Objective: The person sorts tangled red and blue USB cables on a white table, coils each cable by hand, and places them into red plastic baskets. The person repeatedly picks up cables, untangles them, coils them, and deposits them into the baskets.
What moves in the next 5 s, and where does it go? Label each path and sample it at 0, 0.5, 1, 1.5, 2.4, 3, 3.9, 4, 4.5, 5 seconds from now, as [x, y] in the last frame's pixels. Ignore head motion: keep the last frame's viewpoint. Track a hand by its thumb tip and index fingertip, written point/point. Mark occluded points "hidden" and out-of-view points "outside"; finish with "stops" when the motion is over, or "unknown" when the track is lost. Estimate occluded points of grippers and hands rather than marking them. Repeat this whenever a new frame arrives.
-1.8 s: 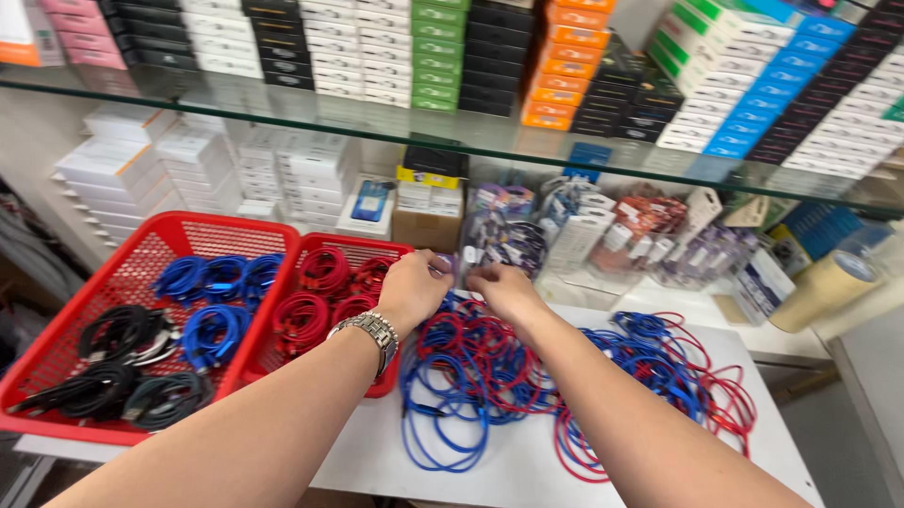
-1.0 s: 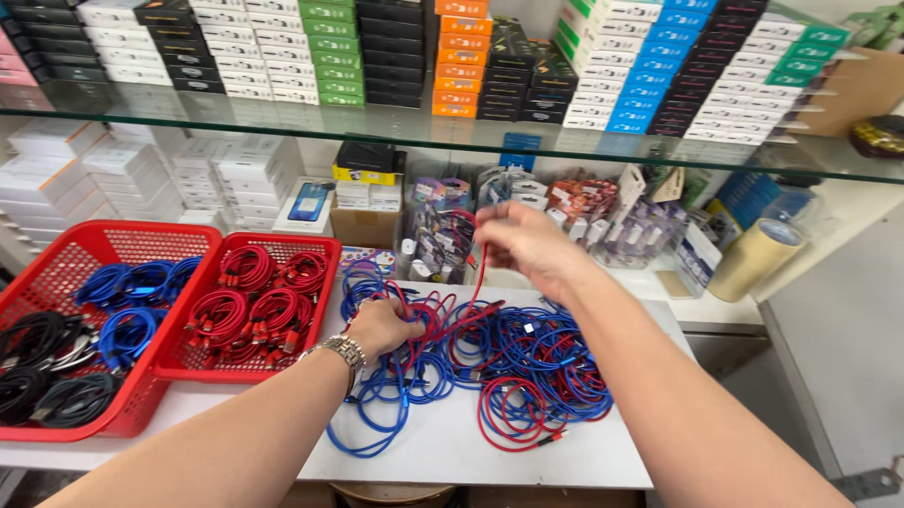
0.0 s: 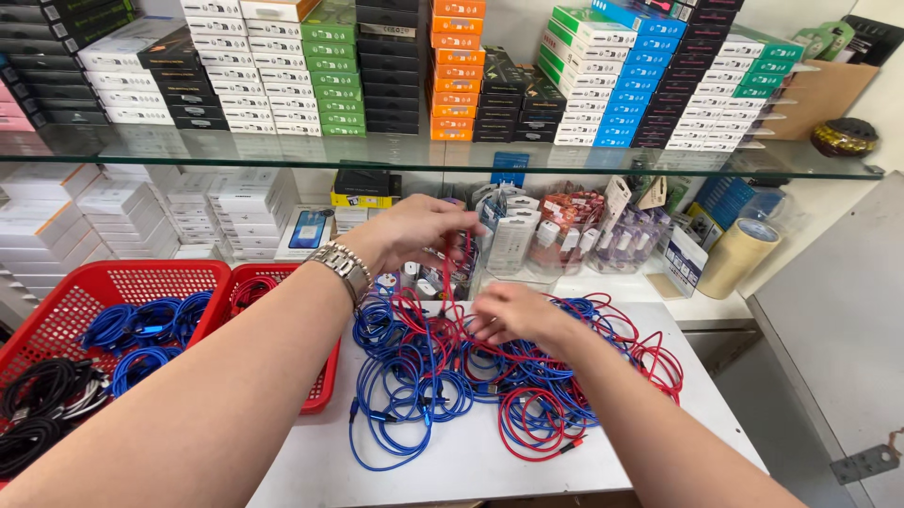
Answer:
red braided USB cable: [444, 296] [484, 269] [571, 241] [529, 275] [464, 254] [419, 234] [482, 267] [483, 263] [474, 221] [458, 264]
left hand: [471, 220]/[480, 237] [482, 274]/[469, 246] [415, 304]/[428, 298] [508, 254]/[502, 253] [437, 224]/[446, 242] [436, 191]/[445, 201] [502, 243]/[495, 274] [498, 240]/[481, 268] [412, 201]/[413, 222] [459, 206]/[473, 231]
right hand: [477, 299]/[473, 308] [490, 267]/[480, 293] [631, 188]/[614, 212] [573, 234]/[556, 251] [507, 236]/[495, 247] [448, 344]/[443, 344] [535, 209]/[523, 223] [525, 207]/[508, 216] [608, 237]/[570, 246] [476, 281]/[459, 284]

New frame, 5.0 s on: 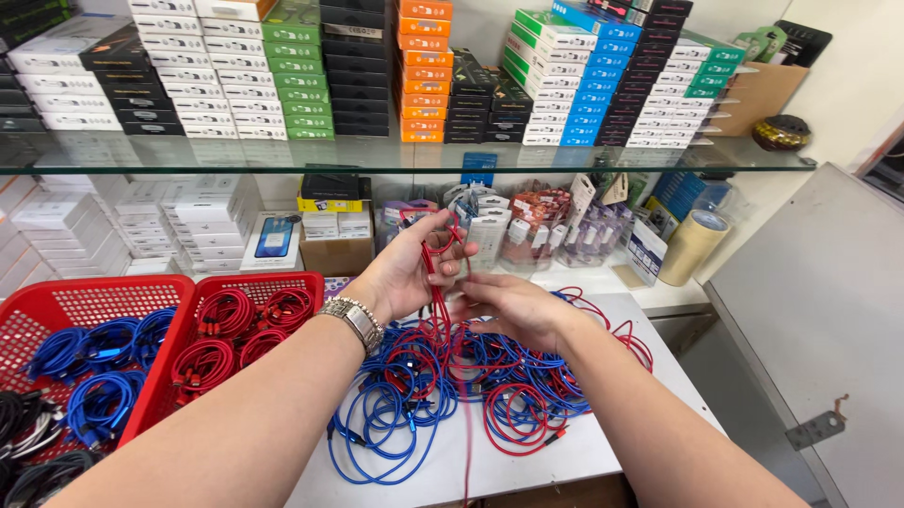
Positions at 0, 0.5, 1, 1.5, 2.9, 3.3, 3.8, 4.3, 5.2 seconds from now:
red braided USB cable: [445, 268] [446, 250] [482, 262] [497, 253] [431, 289] [483, 274] [449, 260] [482, 277] [508, 274]
left hand: [444, 210]/[459, 235] [432, 222]/[448, 241] [444, 254]/[453, 275] [487, 225]/[488, 237] [429, 194]/[441, 200] [479, 258]/[494, 291] [450, 184]/[468, 198] [488, 237]/[484, 262] [506, 223]/[514, 251]
right hand: [464, 285]/[446, 289] [485, 289]/[472, 304] [564, 251]/[544, 260] [549, 271]/[547, 250] [438, 343]/[416, 361] [551, 239]/[535, 244] [440, 363]/[421, 370] [538, 250]/[526, 263] [549, 261]/[531, 269]

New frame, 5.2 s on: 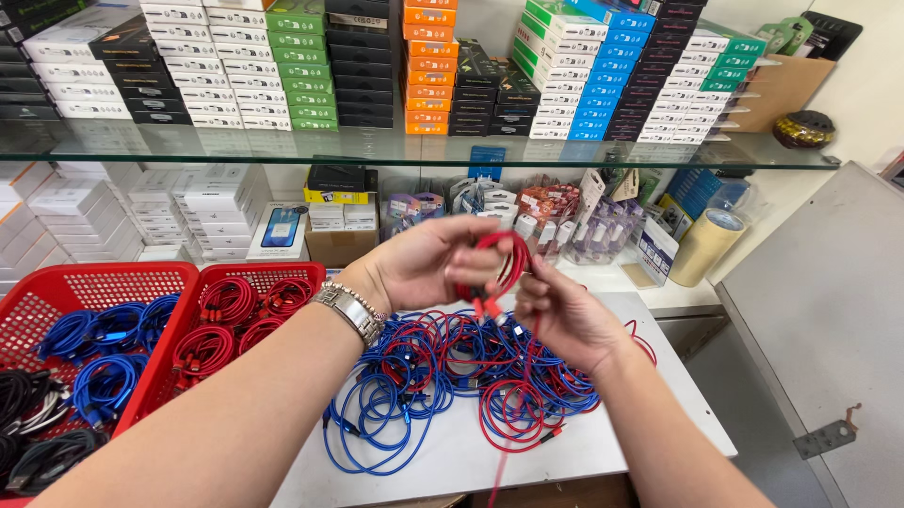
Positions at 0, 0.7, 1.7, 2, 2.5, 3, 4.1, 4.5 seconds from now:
red braided USB cable: [494, 268] [477, 301] [455, 260] [440, 269] [447, 310] [462, 296] [437, 283] [383, 298]
left hand: [492, 217]/[499, 245] [484, 255]/[478, 289] [449, 220]/[458, 238] [456, 257]/[458, 276] [461, 264]/[464, 294] [457, 298]/[456, 294] [430, 274]/[436, 279] [390, 287]/[380, 284]
right hand: [537, 256]/[519, 263] [531, 267]/[522, 282] [476, 300]/[467, 310] [445, 315]/[441, 321] [464, 296]/[464, 282] [480, 300]/[484, 289] [470, 278]/[448, 283] [415, 283]/[405, 290]

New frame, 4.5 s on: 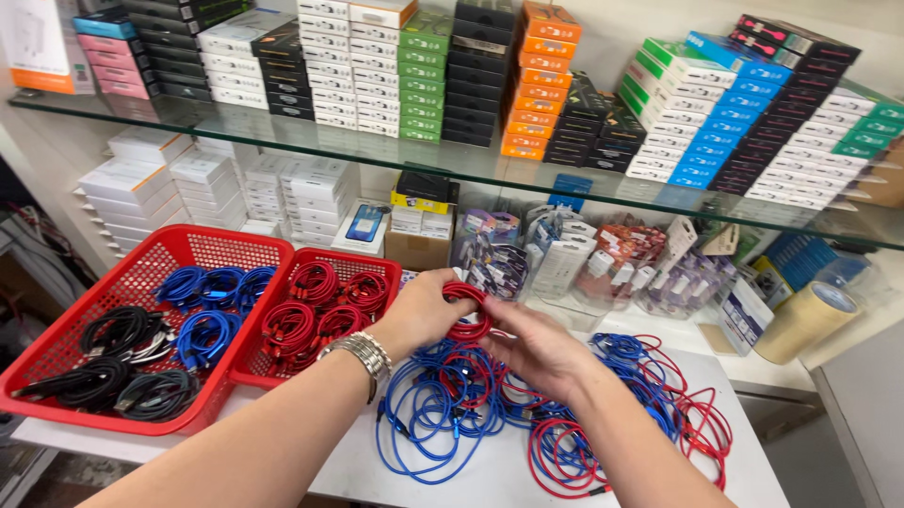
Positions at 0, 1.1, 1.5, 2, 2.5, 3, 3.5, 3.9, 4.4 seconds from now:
red braided USB cable: [465, 310] [356, 285] [366, 285] stops
blue braided USB cable: [617, 347] [617, 347] [617, 347] [617, 347] [625, 346] [604, 301] [576, 273] [528, 279] [535, 280]
left hand: [474, 302]/[464, 296] [338, 275]/[338, 265] [359, 258]/[357, 255] [514, 287]/[514, 287] [635, 359]/[629, 348] [670, 251]/[684, 270] [477, 296]/[478, 297] [526, 269]/[522, 260] [505, 266]/[487, 276]
right hand: [500, 303]/[487, 308] [372, 273]/[380, 271] [391, 263]/[398, 263] [565, 318]/[565, 318] [657, 360]/[649, 364] [650, 324]/[659, 290] [611, 271]/[600, 272] [540, 274]/[535, 273] [558, 275]/[547, 276]

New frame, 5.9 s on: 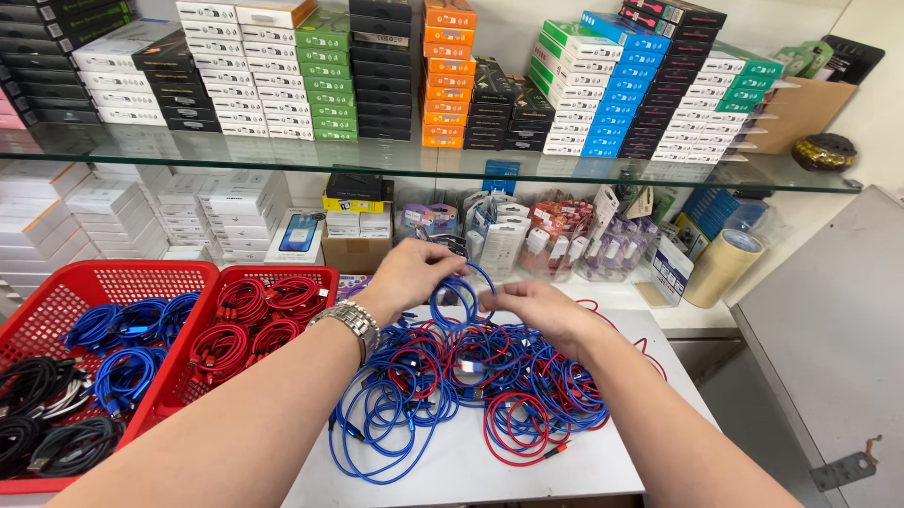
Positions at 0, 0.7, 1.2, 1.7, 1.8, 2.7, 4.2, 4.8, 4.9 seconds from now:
blue braided USB cable: [456, 299] [484, 314] [485, 315] [477, 319] [481, 320] [485, 290] [500, 281] [497, 261] [490, 265]
left hand: [460, 264]/[462, 270] [498, 282]/[497, 285] [474, 336]/[490, 313] [460, 300]/[458, 290] [470, 300]/[470, 293] [454, 263]/[452, 261] [457, 250]/[457, 248] [435, 230]/[431, 231] [404, 218]/[401, 222]
right hand: [488, 301]/[479, 305] [525, 299]/[515, 305] [527, 276]/[533, 284] [604, 339]/[611, 330] [572, 335]/[573, 321] [568, 322]/[558, 329] [557, 314]/[546, 329] [559, 290]/[541, 307] [584, 314]/[568, 333]

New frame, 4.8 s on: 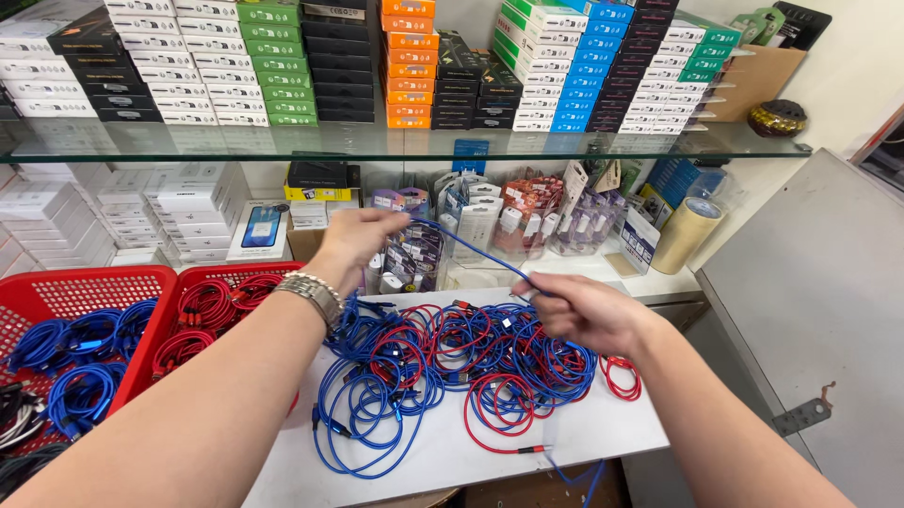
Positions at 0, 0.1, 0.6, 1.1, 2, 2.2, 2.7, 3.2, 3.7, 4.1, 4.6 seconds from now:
blue braided USB cable: [473, 250] [466, 254] [489, 272] [465, 263] [429, 275] [474, 260] [448, 250] [455, 264] [424, 255] [448, 283] [455, 245]
left hand: [407, 221]/[403, 222] [374, 210]/[370, 214] [470, 269]/[461, 287] [464, 250]/[465, 270] [443, 243]/[459, 249] [472, 266]/[484, 282] [437, 189]/[458, 203] [455, 250]/[463, 283] [434, 200]/[451, 214] [456, 250]/[456, 281] [467, 217]/[460, 228]
right hand: [537, 275]/[521, 293] [563, 297]/[549, 317] [517, 277]/[501, 286] [500, 260]/[485, 267] [482, 290]/[459, 311] [548, 196]/[531, 214] [458, 311]/[442, 325] [512, 227]/[501, 245] [443, 298]/[420, 307] [523, 253]/[510, 267] [468, 295]/[444, 311]

